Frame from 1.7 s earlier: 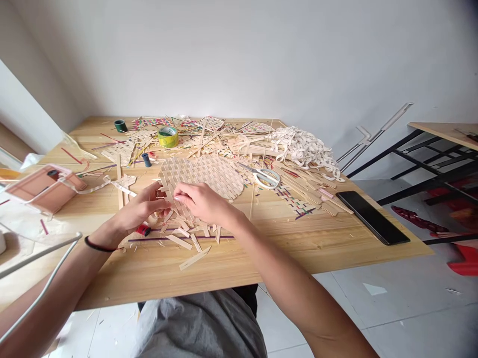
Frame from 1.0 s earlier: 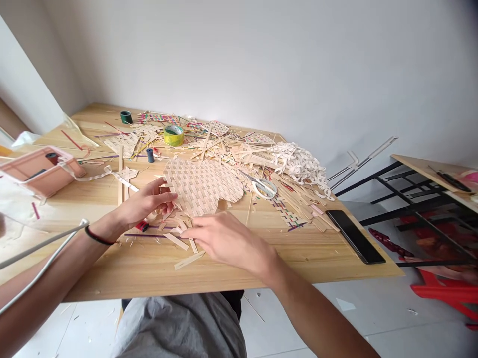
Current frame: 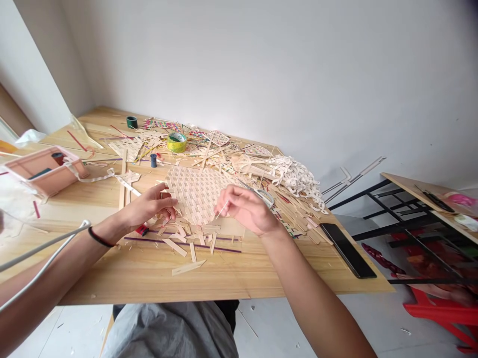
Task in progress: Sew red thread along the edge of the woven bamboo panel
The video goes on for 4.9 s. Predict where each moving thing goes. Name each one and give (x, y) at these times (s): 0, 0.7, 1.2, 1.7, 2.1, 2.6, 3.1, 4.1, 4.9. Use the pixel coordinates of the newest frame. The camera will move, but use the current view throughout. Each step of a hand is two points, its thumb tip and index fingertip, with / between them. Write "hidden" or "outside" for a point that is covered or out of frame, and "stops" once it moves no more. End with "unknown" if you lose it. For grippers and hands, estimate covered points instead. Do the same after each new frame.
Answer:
woven bamboo panel: (199, 192) (196, 191) (193, 187) (197, 184) (205, 182) (210, 184) stops
needle with red thread: (216, 213) (220, 301) (202, 246) (193, 220) (188, 207) (186, 205) stops
left hand: (184, 203)/(175, 198) (177, 199)/(172, 191) (176, 197)/(171, 188) (181, 200)/(173, 188) (186, 204)/(176, 195) (188, 214)/(177, 198) (187, 213)/(179, 197) (190, 211)/(180, 196) (186, 209)/(180, 198)
right hand: (228, 196)/(230, 206) (282, 306)/(273, 305) unknown

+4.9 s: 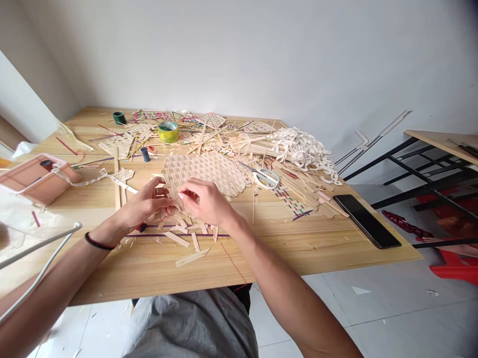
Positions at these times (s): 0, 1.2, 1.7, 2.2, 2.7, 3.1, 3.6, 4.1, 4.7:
left hand: (180, 201)/(174, 190) (177, 204)/(169, 194) (176, 205)/(169, 193) (177, 205)/(165, 193) (176, 203)/(169, 193) (177, 204)/(168, 193) (177, 201)/(169, 194) (175, 194)/(166, 180) (178, 199)/(165, 175)
right hand: (182, 194)/(181, 201) (180, 197)/(181, 206) (179, 197)/(178, 204) (176, 198)/(178, 207) (177, 201)/(177, 206) (174, 200)/(176, 207) (181, 196)/(180, 201) stops

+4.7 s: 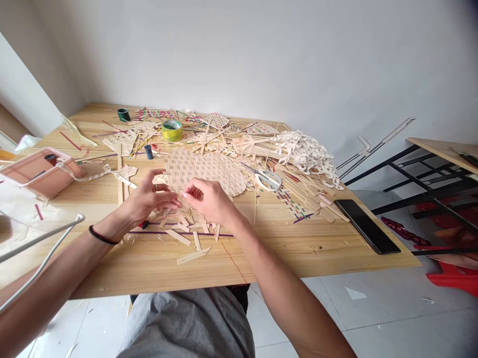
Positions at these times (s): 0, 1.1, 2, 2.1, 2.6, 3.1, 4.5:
left hand: (181, 197)/(168, 173) (185, 201)/(173, 181) (182, 201)/(171, 182) (182, 202)/(171, 182) (183, 202)/(171, 182) (182, 202)/(172, 182) (182, 189)/(174, 188)
right hand: (185, 195)/(186, 198) (186, 198)/(187, 204) (182, 198)/(182, 205) (182, 198)/(181, 205) (182, 199)/(181, 204) (179, 198)/(182, 206) (182, 186)/(182, 193)

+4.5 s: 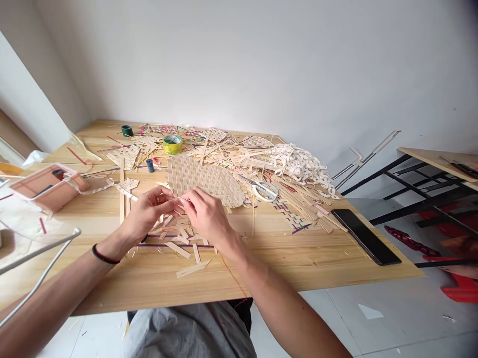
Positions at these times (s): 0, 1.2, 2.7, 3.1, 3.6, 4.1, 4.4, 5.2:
left hand: (183, 202)/(174, 200) (183, 208)/(174, 215) stops
right hand: (182, 198)/(183, 205) (185, 199)/(190, 209) (184, 205)/(185, 214) (180, 203)/(185, 217) (183, 208)/(185, 215) (180, 205)/(186, 219) (181, 206)/(183, 217) (185, 205)/(185, 209)

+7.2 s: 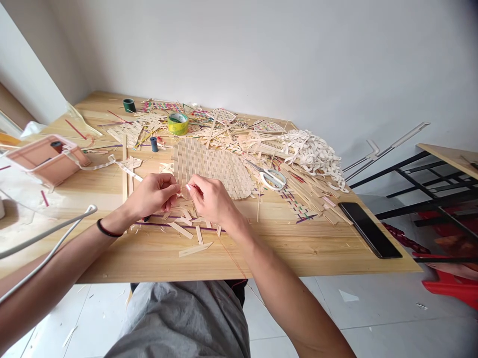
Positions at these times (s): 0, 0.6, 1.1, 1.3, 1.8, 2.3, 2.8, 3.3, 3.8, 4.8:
needle with red thread: (185, 187) (183, 187) (182, 187) (182, 186) (184, 184) (184, 185) (192, 178) (205, 170) (203, 168) (185, 181)
left hand: (184, 190)/(174, 198) (184, 190)/(174, 199) (185, 189)/(175, 197) (185, 189)/(176, 196) (187, 187)/(179, 180) (187, 187)/(183, 189) (186, 186)/(181, 190) (186, 186)/(180, 190) (186, 186)/(180, 190) (186, 187)/(178, 183)
right hand: (189, 186)/(190, 194) (188, 187)/(185, 191) (186, 189)/(184, 190) (187, 189)/(184, 189) (187, 187)/(184, 186) (185, 186)/(187, 184) (196, 179)/(189, 176) (206, 170)/(199, 163) (206, 171)/(200, 166) (187, 182)/(184, 184)

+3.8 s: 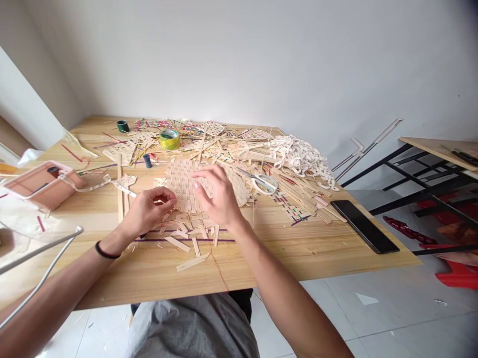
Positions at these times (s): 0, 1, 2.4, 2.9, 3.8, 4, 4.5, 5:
woven bamboo panel: (196, 181) (207, 181) (208, 178) (202, 175) (193, 176) stops
needle with red thread: (194, 182) (179, 195) (182, 193) (186, 197) (188, 206) (186, 206) (191, 203) (191, 201)
left hand: (180, 200)/(175, 204) (180, 201)/(173, 197) (182, 204)/(180, 199) (182, 206)/(183, 203) (175, 215)/(186, 210) (175, 214)/(185, 209) (176, 214)/(186, 209) (177, 215)/(170, 198)
right hand: (197, 184)/(191, 180) (181, 196)/(179, 198) (183, 190)/(183, 197) (188, 189)/(189, 199) (193, 199)/(189, 210) (194, 199)/(189, 212) (196, 197)/(193, 210) (197, 195)/(191, 205)

